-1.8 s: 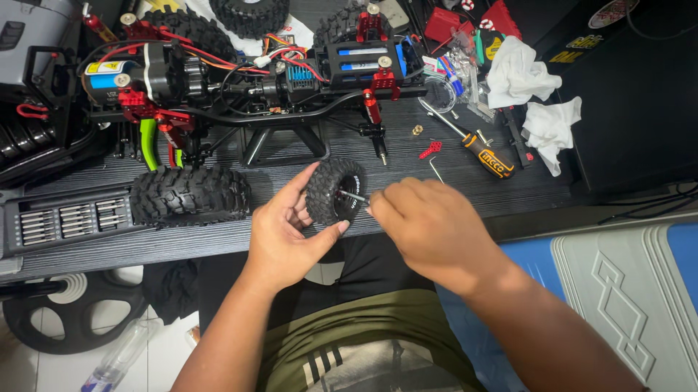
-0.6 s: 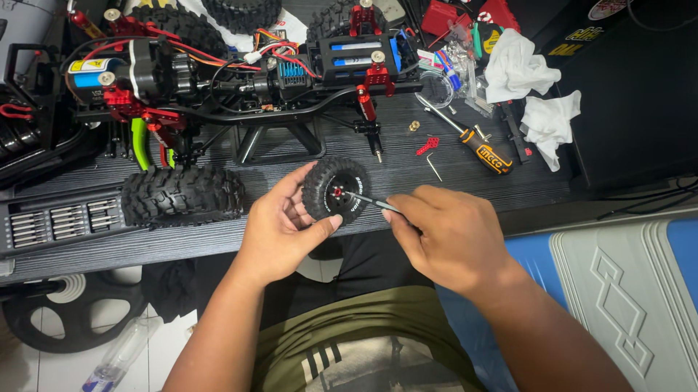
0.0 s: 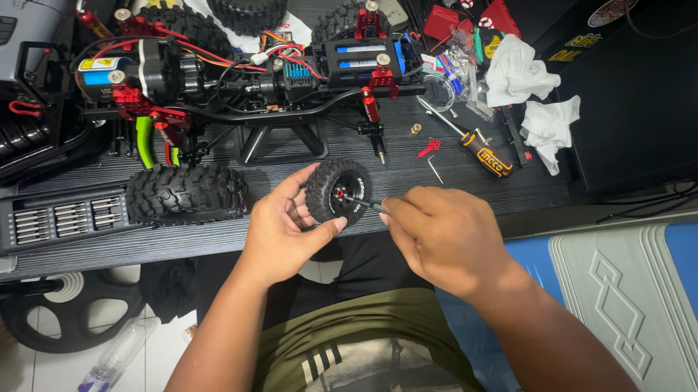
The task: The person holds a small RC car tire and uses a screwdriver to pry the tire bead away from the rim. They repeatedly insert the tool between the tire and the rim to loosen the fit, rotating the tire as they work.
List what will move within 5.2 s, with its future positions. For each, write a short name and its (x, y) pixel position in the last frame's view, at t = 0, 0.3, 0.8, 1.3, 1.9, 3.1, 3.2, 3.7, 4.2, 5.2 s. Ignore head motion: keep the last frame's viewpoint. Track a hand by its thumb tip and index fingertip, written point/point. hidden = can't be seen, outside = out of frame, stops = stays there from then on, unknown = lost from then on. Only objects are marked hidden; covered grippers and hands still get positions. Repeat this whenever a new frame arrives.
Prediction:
small black RC wheel with white lettering and red hub: (337, 192) (338, 192) (334, 191) (332, 189) (332, 189) (336, 192) (338, 193) (364, 216) (373, 219) (356, 245)
slim gray precision screwdriver: (381, 208) (380, 206) (374, 197) (372, 200) (376, 204) (415, 208) (421, 204) (416, 203) (422, 201) (407, 224)
left hand: (339, 222)/(321, 164) (339, 223)/(321, 164) (339, 223)/(315, 162) (337, 221)/(314, 162) (338, 221)/(315, 159) (332, 224)/(313, 161) (331, 225)/(316, 163) (350, 249)/(341, 188) (355, 245)/(350, 192) (318, 198)/(369, 196)
right hand: (387, 222)/(387, 209) (386, 220)/(386, 207) (399, 218)/(382, 191) (382, 220)/(389, 210) (372, 215)/(396, 219) (409, 216)/(417, 215) (416, 213)/(417, 205) (387, 256)/(385, 181) (404, 256)/(390, 183) (366, 300)/(391, 194)

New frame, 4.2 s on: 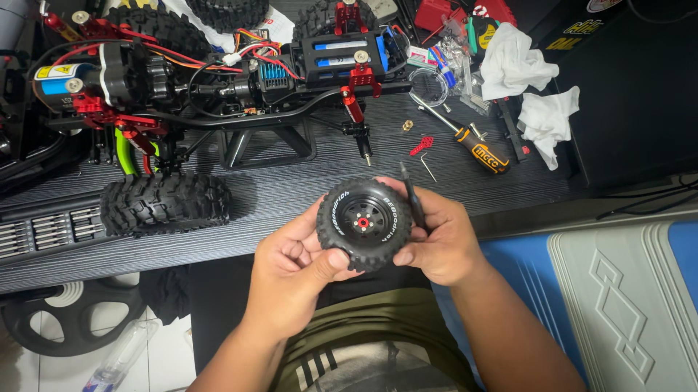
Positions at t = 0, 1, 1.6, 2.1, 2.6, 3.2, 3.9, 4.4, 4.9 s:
small black RC wheel with white lettering and red hub: (363, 222) (346, 250) (340, 257) (345, 250) (346, 238) (333, 249) (301, 212) (304, 209) (308, 210)
slim gray precision screwdriver: (414, 201) (398, 227) (395, 244) (398, 243) (408, 233) (385, 248) (373, 229) (357, 235) (348, 233)
left hand: (343, 251)/(339, 194) (305, 201)/(360, 197) (306, 211)/(361, 219) (305, 213)/(362, 221) (306, 211)/(356, 183) (300, 216)/(335, 206) (269, 182)/(310, 173) (275, 181)/(310, 168) (284, 186)/(315, 168)
right hand: (396, 260)/(382, 183) (356, 307)/(381, 197) (355, 313)/(361, 210) (357, 284)/(366, 207) (365, 272)/(387, 194) (347, 292)/(359, 214) (381, 240)/(374, 221) (362, 251)/(364, 230) (359, 251)/(353, 231)

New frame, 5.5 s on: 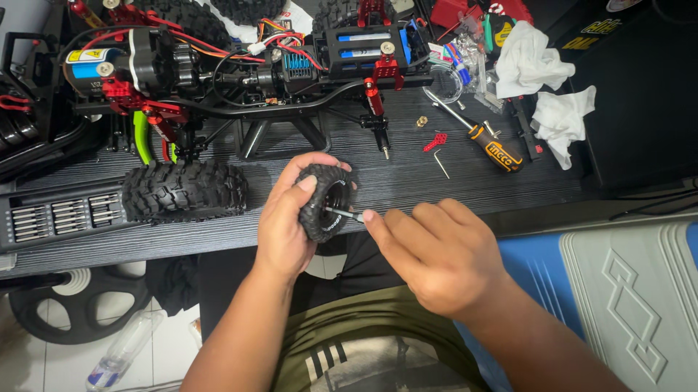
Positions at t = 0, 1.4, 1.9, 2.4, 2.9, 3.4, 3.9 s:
slim gray precision screwdriver: (360, 217) (368, 225) (366, 226) (370, 228) (366, 230) (377, 220) (370, 216)
left hand: (309, 181)/(332, 161) (315, 182)/(345, 165) (319, 191)/(344, 171) (318, 195)/(341, 170) (319, 195)/(342, 170) (289, 170)/(330, 159) (292, 172)/(331, 161)
right hand: (393, 252)/(374, 214) (366, 240)/(379, 236) (368, 246)/(376, 230) (368, 240)/(374, 228) (365, 238)/(383, 250) (380, 234)/(383, 217) (374, 230)/(376, 213)

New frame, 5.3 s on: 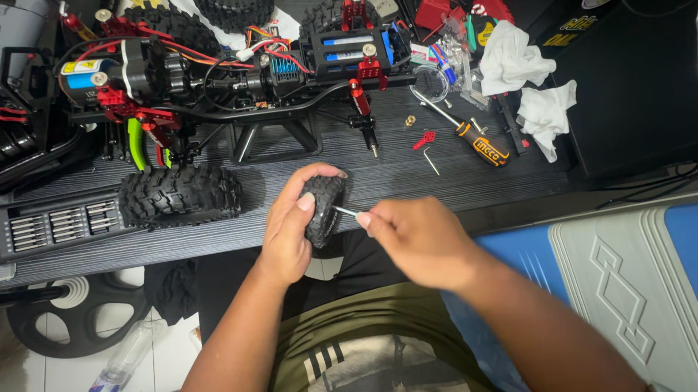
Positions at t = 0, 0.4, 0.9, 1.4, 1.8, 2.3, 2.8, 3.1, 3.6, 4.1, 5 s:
small black RC wheel with white lettering and red hub: (323, 209) (327, 214) (317, 204) (308, 201) (310, 202) (315, 201) (321, 203) (318, 203) (321, 203) (334, 210) (309, 201)
slim gray precision screwdriver: (356, 215) (355, 221) (373, 221) (361, 218) (356, 215) (349, 213) (350, 212) (357, 215) stops
left hand: (308, 198)/(335, 172) (317, 210)/(336, 182) (291, 183)/(321, 159) (277, 174)/(317, 161) (282, 173)/(320, 161) (289, 174)/(326, 156) (300, 181)/(330, 161) (292, 179)/(325, 158) (301, 184)/(328, 163) (326, 211)/(342, 176) (278, 174)/(320, 160)
right hand: (365, 222)/(379, 235) (362, 227)/(382, 241) (381, 232)/(384, 231) (366, 231)/(364, 213) (368, 231)/(362, 209) (357, 225)/(379, 231) (360, 214)/(384, 228) (355, 231)/(369, 219) (353, 232)/(367, 219) (366, 225)/(377, 249) (359, 232)/(359, 217)

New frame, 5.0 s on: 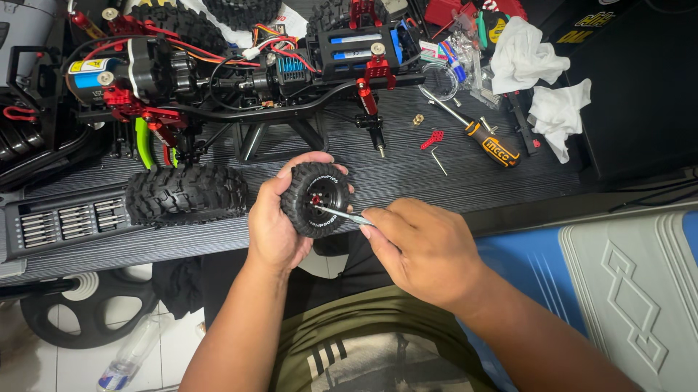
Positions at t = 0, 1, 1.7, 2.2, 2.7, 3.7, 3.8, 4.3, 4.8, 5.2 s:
small black RC wheel with white lettering and red hub: (315, 199) (322, 203) (338, 205) (314, 198) (318, 200) (329, 201) (329, 201) (330, 206) (350, 213) (357, 207)
slim gray precision screwdriver: (361, 220) (376, 224) (364, 227) (374, 212) (366, 210) (371, 211) (374, 211) (372, 218) (372, 232) (379, 221)
left hand: (284, 172)/(327, 158) (294, 179)/(330, 160) (329, 211)/(343, 173) (282, 170)/(326, 155) (287, 170)/(332, 157) (301, 178)/(339, 159) (301, 179)/(339, 161) (308, 185)/(340, 163) (349, 221)/(361, 179) (360, 212)/(356, 171)
right hand: (366, 232)/(366, 217) (363, 237)/(379, 219) (369, 226)/(386, 250) (375, 223)/(374, 205) (369, 225)/(369, 206) (372, 221)/(390, 220) (371, 222)/(381, 208) (370, 232)/(380, 220) (376, 239)/(380, 257) (378, 232)/(382, 213)

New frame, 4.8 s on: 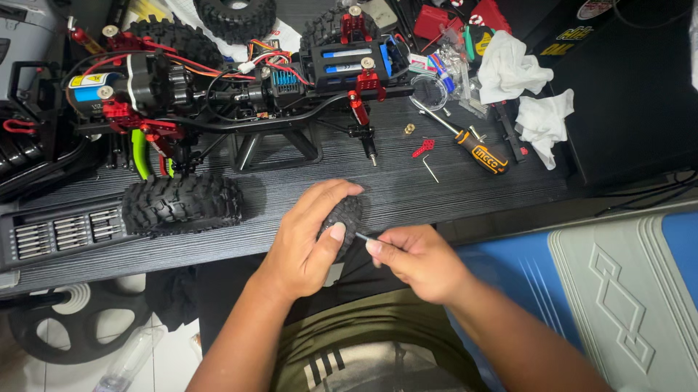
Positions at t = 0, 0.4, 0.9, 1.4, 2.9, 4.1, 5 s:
small black RC wheel with white lettering and red hub: (344, 221) (350, 214) (364, 224) (340, 217) (390, 226) (390, 242) (371, 236)
slim gray precision screwdriver: (366, 238) (371, 229) (374, 238) (446, 157) (460, 166) stops
left hand: (342, 229)/(354, 188) (353, 220)/(348, 180) (364, 237)/(367, 195) (309, 192)/(344, 177) (373, 271)/(355, 188) (377, 273)/(365, 202) (367, 283)/(356, 189)
right hand: (371, 246)/(375, 263) (371, 239)/(375, 220) (380, 244)/(387, 249) (451, 170)/(453, 155) (384, 273)/(399, 190) (369, 296)/(391, 199) (373, 284)/(388, 179)

